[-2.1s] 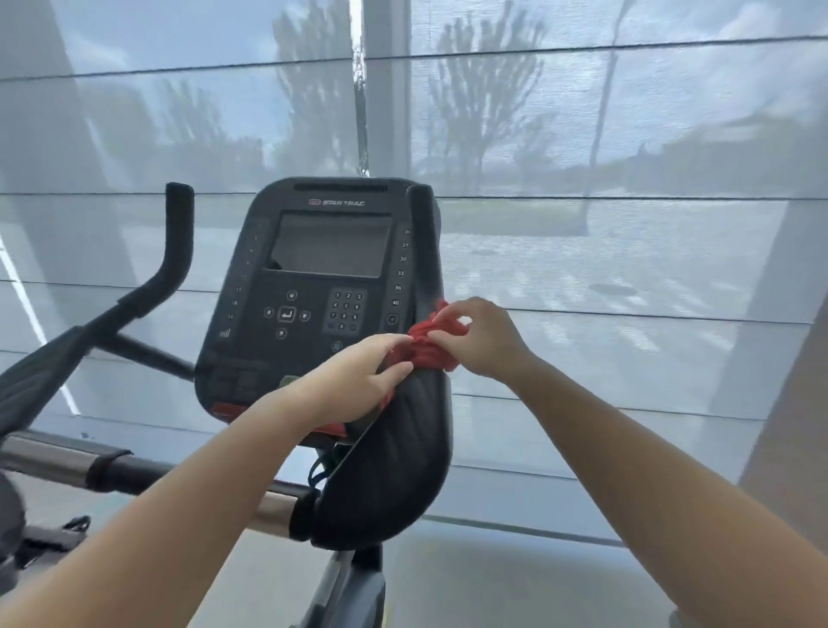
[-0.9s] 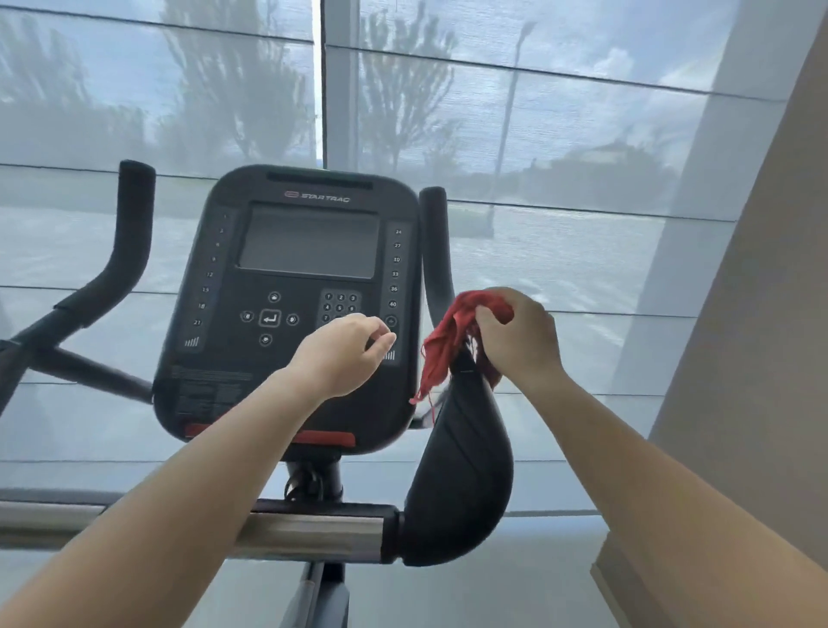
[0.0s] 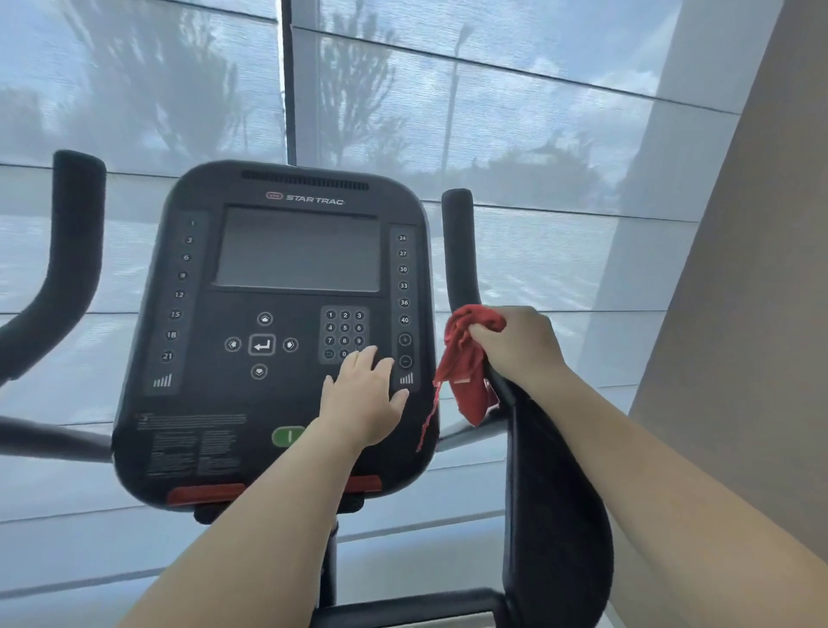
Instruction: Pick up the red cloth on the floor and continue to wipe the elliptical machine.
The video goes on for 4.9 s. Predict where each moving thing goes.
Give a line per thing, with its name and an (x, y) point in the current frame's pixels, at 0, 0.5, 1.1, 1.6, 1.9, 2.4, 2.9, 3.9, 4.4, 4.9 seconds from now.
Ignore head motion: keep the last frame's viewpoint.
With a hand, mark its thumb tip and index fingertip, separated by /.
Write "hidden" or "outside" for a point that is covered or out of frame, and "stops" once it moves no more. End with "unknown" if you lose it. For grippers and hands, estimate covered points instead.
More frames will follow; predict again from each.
red cloth: (467, 356) (468, 323) (472, 287) (468, 299) (487, 299) (456, 236) (462, 234) (443, 217) (455, 283) (461, 294)
left hand: (402, 386)/(388, 353) (399, 407)/(389, 354) (400, 404)/(391, 353) (398, 404)/(389, 353) (398, 403)/(389, 352) (389, 391)/(377, 345) (391, 394)/(378, 345) (370, 359)/(362, 314) (373, 364)/(360, 318) (372, 357)/(361, 314)
right hand: (479, 329)/(470, 336) (485, 299)/(481, 306) (465, 287)/(478, 274) (464, 285)/(465, 289) (485, 263)/(485, 273) (457, 207)/(458, 214) (468, 199)/(464, 202) (450, 221)/(447, 184) (465, 297)/(449, 263) (461, 297)/(460, 278)

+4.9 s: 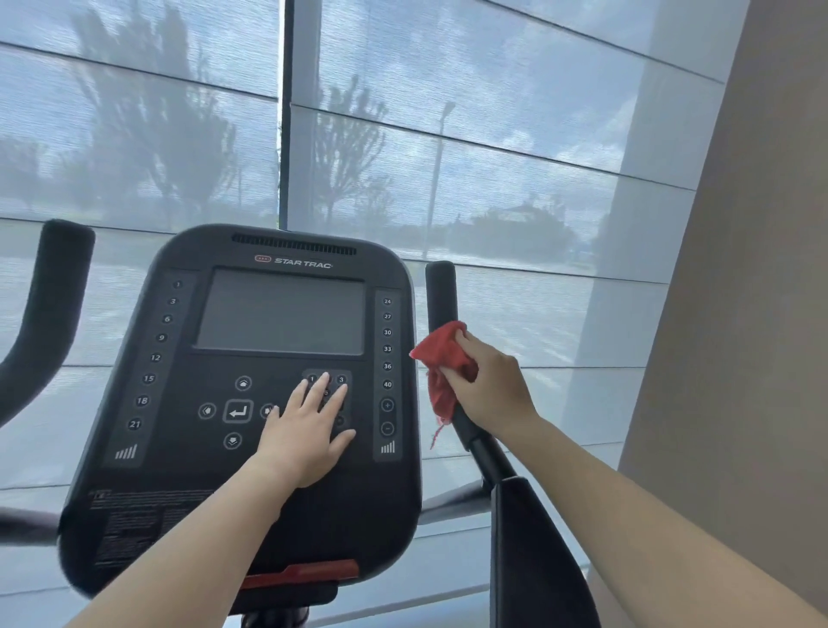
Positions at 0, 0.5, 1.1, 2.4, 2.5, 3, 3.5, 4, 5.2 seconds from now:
red cloth: (444, 363) (481, 359) (475, 382) (468, 348) (470, 359) (466, 293) (460, 316) (462, 310) (465, 348)
left hand: (353, 424)/(343, 378) (378, 381)/(365, 340) (472, 390)/(480, 378) (464, 350)/(467, 323) (464, 362)/(469, 335) (452, 270)/(470, 238) (467, 283)/(452, 248) (466, 282)/(443, 244) (472, 373)/(469, 324)
right hand: (444, 366)/(442, 346) (482, 339)/(474, 336) (529, 368)/(512, 341) (514, 391)/(498, 373) (511, 382)/(494, 363) (496, 352)/(479, 329) (495, 353)/(478, 329) (497, 349)/(487, 323) (486, 352)/(483, 323)

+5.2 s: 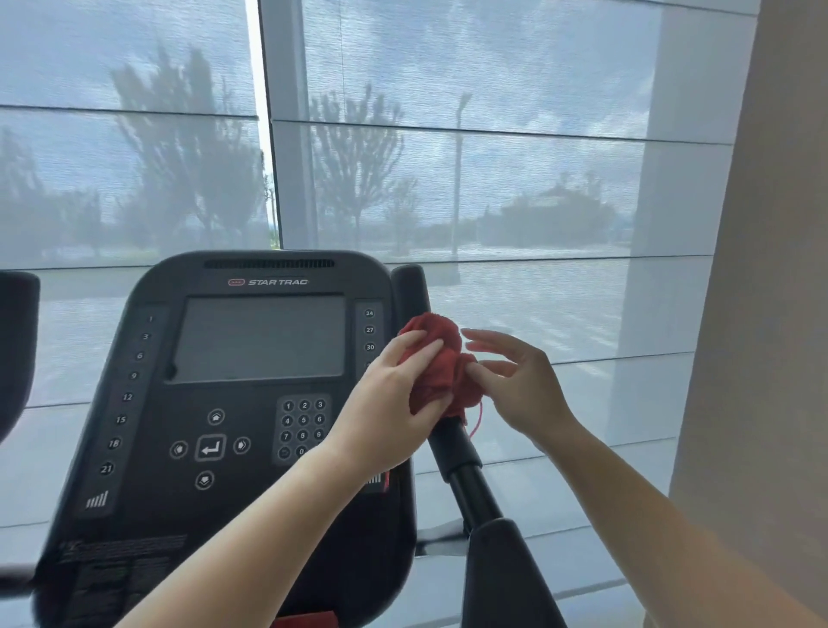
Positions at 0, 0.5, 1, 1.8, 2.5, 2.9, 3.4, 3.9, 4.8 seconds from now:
red cloth: (440, 363) (421, 390) (419, 328) (419, 342) (447, 421) (446, 460) (449, 462) (435, 451) (464, 359)
left hand: (447, 392)/(442, 334) (393, 386)/(401, 343) (344, 421)/(327, 373) (339, 436)/(326, 384) (340, 438)/(326, 385) (341, 445)/(327, 390) (344, 446)/(329, 393) (344, 444)/(329, 393) (401, 371)/(377, 317)
right hand: (468, 364)/(460, 331) (435, 395)/(438, 363) (434, 309)/(417, 302) (427, 315)/(423, 320) (459, 403)/(443, 407) (434, 458)/(428, 413) (455, 440)/(426, 408) (436, 428)/(411, 402) (467, 343)/(457, 317)

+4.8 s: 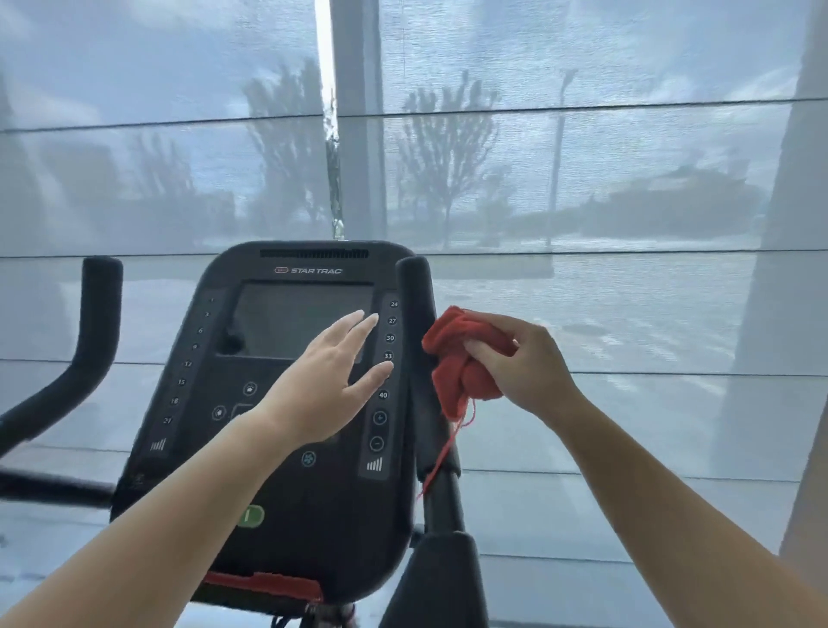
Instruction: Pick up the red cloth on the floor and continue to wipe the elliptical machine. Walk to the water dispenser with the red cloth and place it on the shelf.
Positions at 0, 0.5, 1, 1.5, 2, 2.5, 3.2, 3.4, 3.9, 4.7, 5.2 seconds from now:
red cloth: (461, 357) (463, 389) (448, 336) (436, 352) (453, 416) (472, 495) outside outside outside outside hidden
left hand: (389, 363)/(376, 308) (440, 409)/(393, 363) (457, 410)/(413, 363) (445, 423)/(411, 381) (443, 425)/(422, 383) (440, 488)/(423, 437) outside outside outside outside unknown
right hand: (465, 340)/(456, 312) (461, 376)/(450, 359) (454, 311)/(440, 302) (437, 332)/(431, 326) (447, 399)/(445, 392) (469, 480)/(457, 472) outside/(434, 606) outside outside outside unknown

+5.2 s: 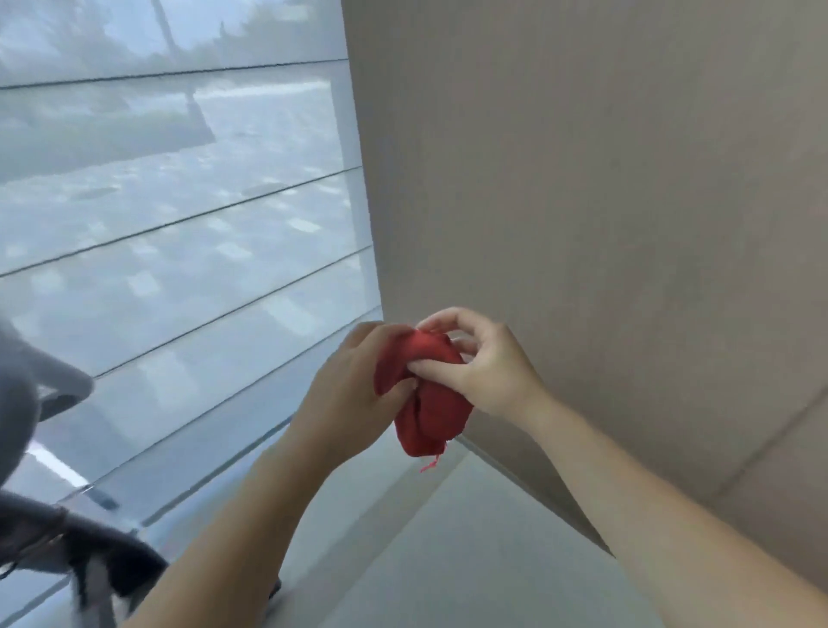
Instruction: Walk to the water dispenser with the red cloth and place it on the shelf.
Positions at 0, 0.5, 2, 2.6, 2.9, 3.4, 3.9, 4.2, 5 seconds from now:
red cloth: (426, 388) outside hidden hidden hidden hidden hidden hidden hidden
left hand: (409, 379)/(419, 330) outside unknown
right hand: (409, 366)/(417, 332) outside unknown

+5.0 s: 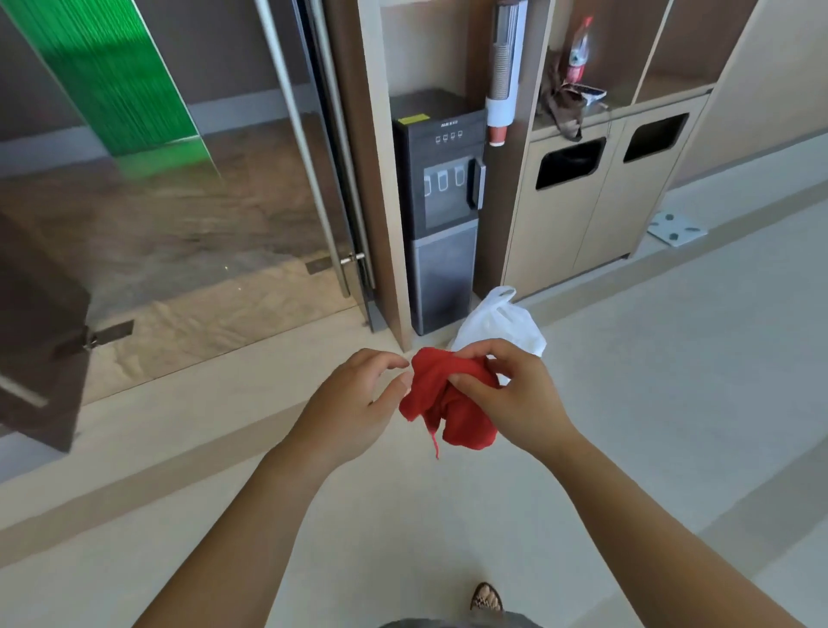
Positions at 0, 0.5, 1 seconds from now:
red cloth: (449, 396) (460, 193) (456, 88)
left hand: (408, 369)/(412, 359) (435, 177)/(440, 179) (437, 77)/(440, 78)
right hand: (452, 373)/(453, 359) (461, 178)/(462, 169) (458, 73)/(460, 62)

